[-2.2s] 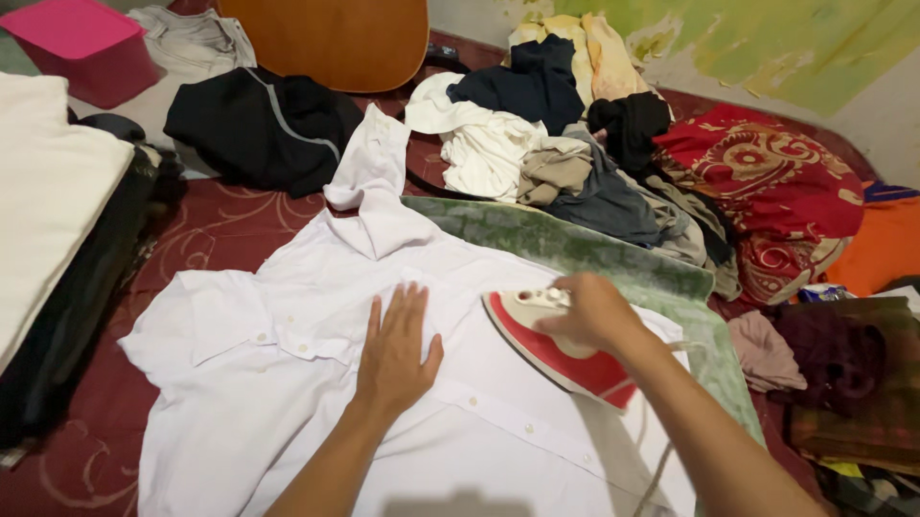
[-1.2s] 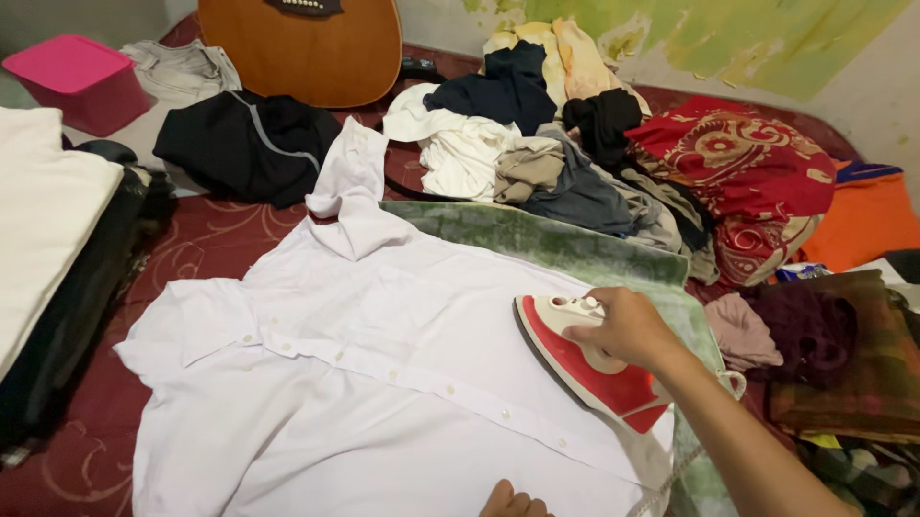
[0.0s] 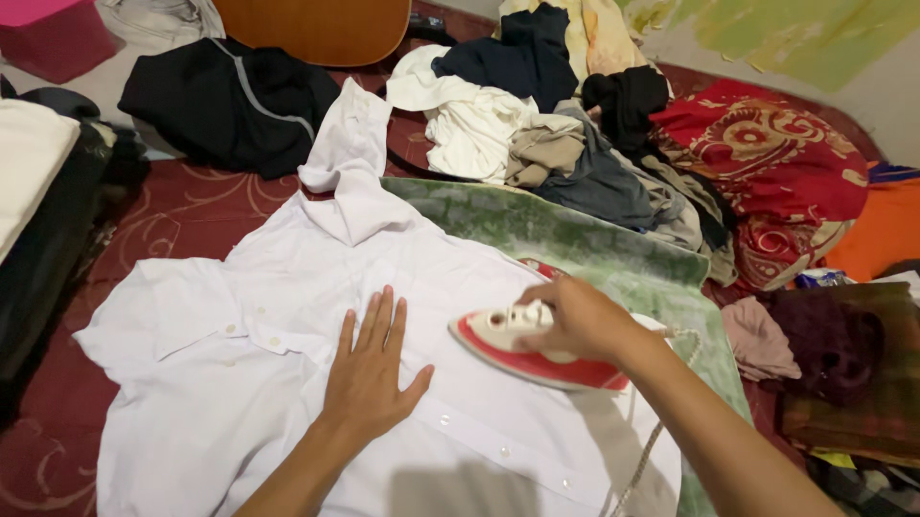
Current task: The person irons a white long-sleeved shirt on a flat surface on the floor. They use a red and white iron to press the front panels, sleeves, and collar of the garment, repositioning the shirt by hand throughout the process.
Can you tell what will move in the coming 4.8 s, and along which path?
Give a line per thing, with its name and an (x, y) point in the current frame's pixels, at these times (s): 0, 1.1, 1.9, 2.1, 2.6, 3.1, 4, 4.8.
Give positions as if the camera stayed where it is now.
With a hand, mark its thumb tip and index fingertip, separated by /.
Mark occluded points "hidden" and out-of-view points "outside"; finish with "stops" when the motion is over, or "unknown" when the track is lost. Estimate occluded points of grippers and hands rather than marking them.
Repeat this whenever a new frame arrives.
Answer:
red and white iron: (539, 345) (710, 339) (531, 307) (511, 321) (513, 349) (523, 324) outside outside
white long-sleeved shirt: (374, 373) (393, 360) (375, 371) (371, 373) (371, 381) (362, 377) (457, 379) (394, 473)
left hand: (429, 369)/(400, 299) (528, 302)/(536, 282) (413, 292)/(424, 253) (409, 289)/(420, 251) (380, 337)/(387, 291) (376, 341)/(385, 301) outside/(701, 483) (672, 491)/(653, 481)
right hand: (523, 337)/(528, 302) (681, 308)/(708, 290) (504, 282)/(526, 264) (492, 298)/(515, 278) (491, 337)/(506, 294) (500, 294)/(524, 267) (884, 430)/(911, 429) (671, 483)/(685, 430)

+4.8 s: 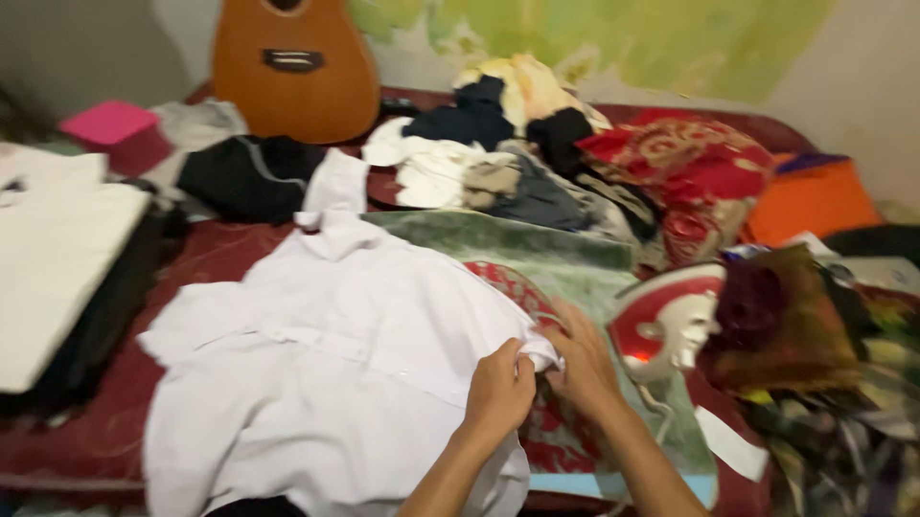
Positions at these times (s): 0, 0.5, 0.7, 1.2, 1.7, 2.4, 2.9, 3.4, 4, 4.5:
red and white iron: (667, 322) (667, 322) (667, 322) (667, 322) (667, 322) (677, 313) (772, 343) (847, 387) (896, 432) (717, 345)
white long-sleeved shirt: (345, 359) (310, 360) (335, 368) (396, 383) (426, 381) (433, 374) (423, 363) (453, 360) (456, 361) (487, 362)
left hand: (530, 356)/(525, 357) (414, 427)/(405, 412) (484, 437)/(468, 407) (613, 437)/(593, 424) (637, 400)/(622, 377) (631, 438)/(626, 420) (622, 329)/(603, 318) (662, 376)/(638, 362) (711, 340)/(699, 335) (443, 279)/(445, 269)
right hand: (549, 367)/(544, 321) (500, 365)/(493, 357) (541, 358)/(542, 350) (584, 307)/(592, 305) (593, 276)/(599, 275) (664, 339)/(669, 351) (758, 369)/(769, 389) (836, 407)/(838, 425) (892, 464)/(892, 473) (731, 353)/(746, 372)

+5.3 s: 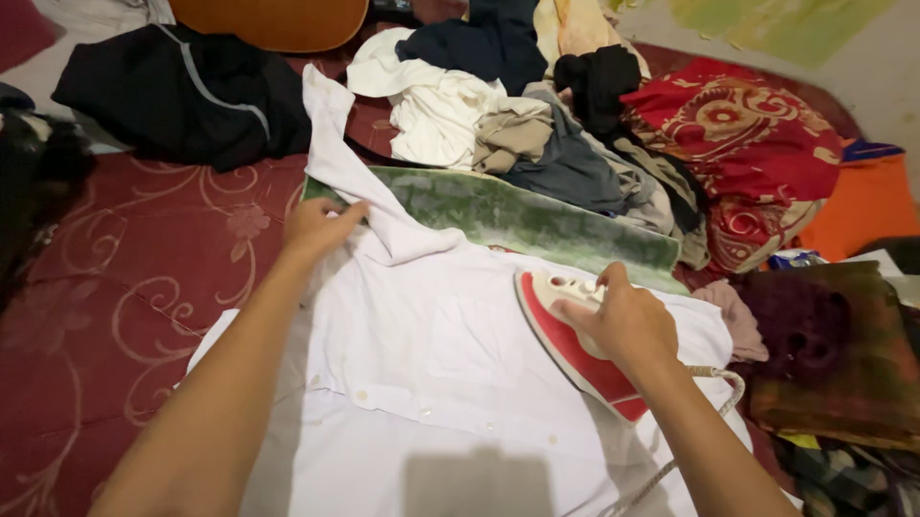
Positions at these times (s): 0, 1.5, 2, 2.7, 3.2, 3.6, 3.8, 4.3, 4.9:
red and white iron: (578, 339) (495, 359) (519, 394) (555, 361) (546, 375) (487, 363) (483, 351) (523, 302) (546, 279)
white long-sleeved shirt: (467, 381) (454, 400) (460, 402) (458, 409) (457, 414) (452, 406) (451, 406) (457, 391) (451, 385)
left hand: (365, 212)/(345, 223) (261, 333)/(228, 308) (408, 370)/(379, 320) unknown
right hand: (557, 309)/(605, 286) (483, 356)/(512, 319) (507, 402)/(531, 357) (569, 392)/(550, 359) (569, 406)/(540, 369) (504, 393)/(481, 359) (497, 386)/(474, 348) (494, 297)/(525, 264) (517, 259)/(556, 232)

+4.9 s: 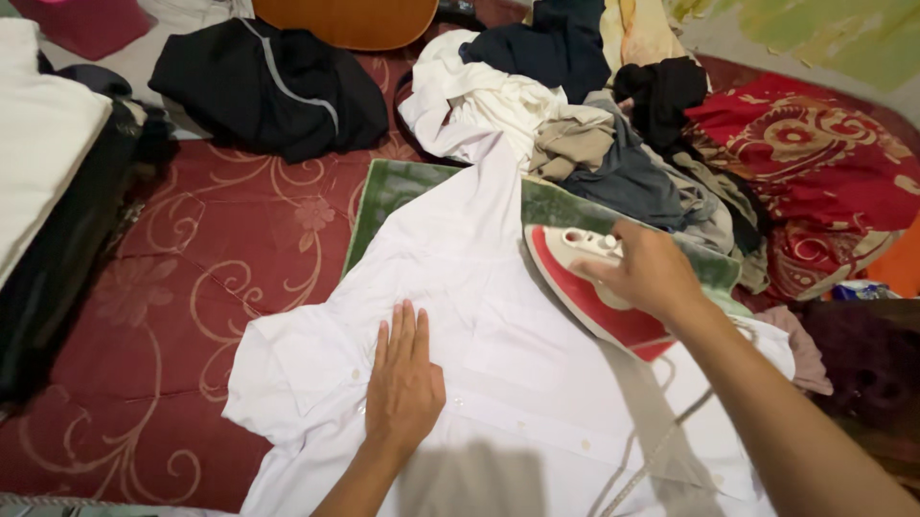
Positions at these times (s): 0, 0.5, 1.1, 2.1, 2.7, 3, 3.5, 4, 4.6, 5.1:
red and white iron: (595, 290) (564, 307) (563, 314) (552, 340) (602, 303) (606, 316) (571, 303) (744, 385) (769, 327) outside
white long-sleeved shirt: (496, 388) (492, 386) (493, 384) (497, 389) (495, 375) (496, 372) (498, 371) (506, 387) (521, 390) (516, 393)
left hand: (427, 362)/(417, 311) (429, 364)/(416, 313) (430, 365)/(412, 314) (428, 363)/(411, 311) (430, 366)/(429, 313) (428, 368)/(427, 312) (431, 364)/(419, 310) (456, 379)/(441, 328) (579, 493)/(580, 440) outside
right hand: (570, 269)/(609, 245) (539, 285)/(574, 256) (535, 301)/(574, 272) (529, 341)/(557, 305) (573, 277)/(608, 250) (578, 298)/(606, 262) (540, 278)/(576, 261) (729, 344)/(771, 364) (800, 325)/(810, 341) outside

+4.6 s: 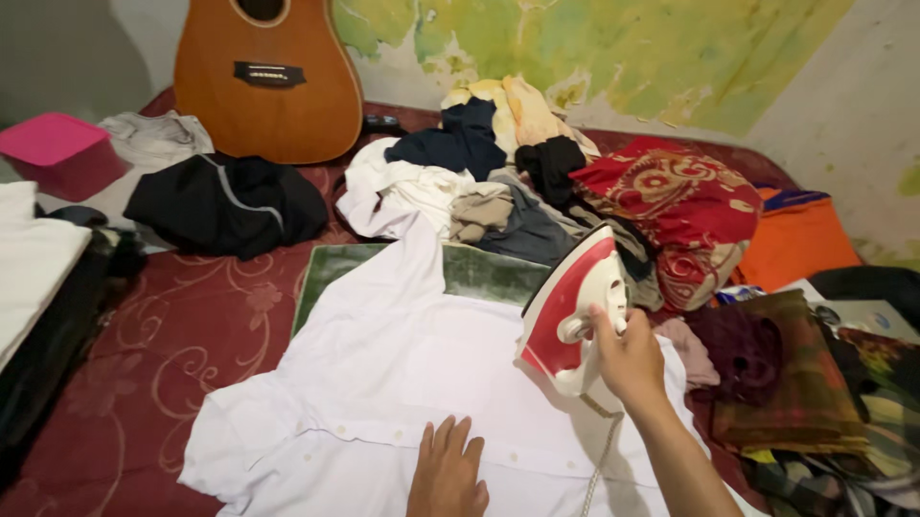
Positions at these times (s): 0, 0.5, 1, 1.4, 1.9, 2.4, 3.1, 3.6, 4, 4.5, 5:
red and white iron: (578, 316) (696, 382) (807, 456) (750, 420) (645, 378) (640, 393) stops
white long-sleeved shirt: (424, 409) (416, 411) (447, 415) (399, 425) (350, 443) (322, 437) (336, 436) (304, 441) (294, 437) (317, 438) (235, 386)
left hand: (478, 488)/(476, 443) outside/(595, 507) outside (511, 434)/(525, 430) (460, 418)/(444, 388) (446, 453)/(462, 408) (260, 485)/(250, 427) outside/(409, 501) outside/(346, 489) (225, 411)/(219, 394) (190, 430)/(251, 432)
right hand: (597, 310)/(618, 322) (755, 393)/(766, 409) (908, 488)/(897, 502) (816, 463)/(813, 465) (656, 429)/(698, 436) (454, 380)/(454, 381) (474, 415)/(503, 425) (426, 396)/(430, 397) (414, 409)/(438, 402) (320, 443)/(409, 382) outside/(263, 427)

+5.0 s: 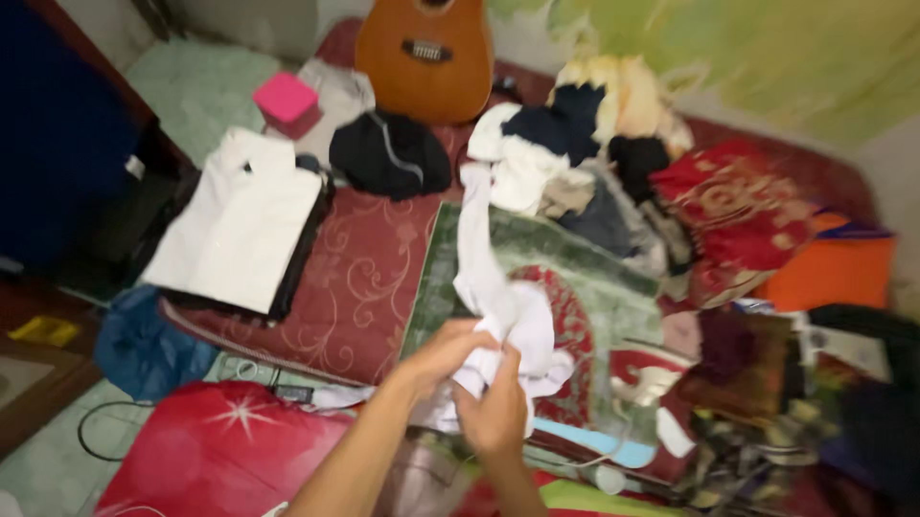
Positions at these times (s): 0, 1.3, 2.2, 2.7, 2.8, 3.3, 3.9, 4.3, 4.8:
red and white iron: (647, 373) (647, 373) (647, 373) (647, 373) (647, 373) (647, 373) (647, 373) (706, 355) (713, 371)
white long-sleeved shirt: (500, 330) outside (439, 60) (476, 163) (483, 191) (497, 246) (514, 222) (531, 224) (519, 216)
left hand: (495, 344)/(502, 345) outside (425, 170)/(442, 152) (540, 329)/(541, 314) (536, 335)/(526, 331) (469, 371)/(467, 364) (537, 317)/(533, 310) (635, 322)/(626, 302) (625, 296)/(625, 289)
right hand: (449, 386)/(503, 344) outside (596, 88)/(586, 94) (602, 223)/(603, 214) (578, 266)/(583, 263) (572, 360)/(568, 372) (632, 344)/(651, 369) (701, 317)/(705, 327) (713, 327)/(718, 342)

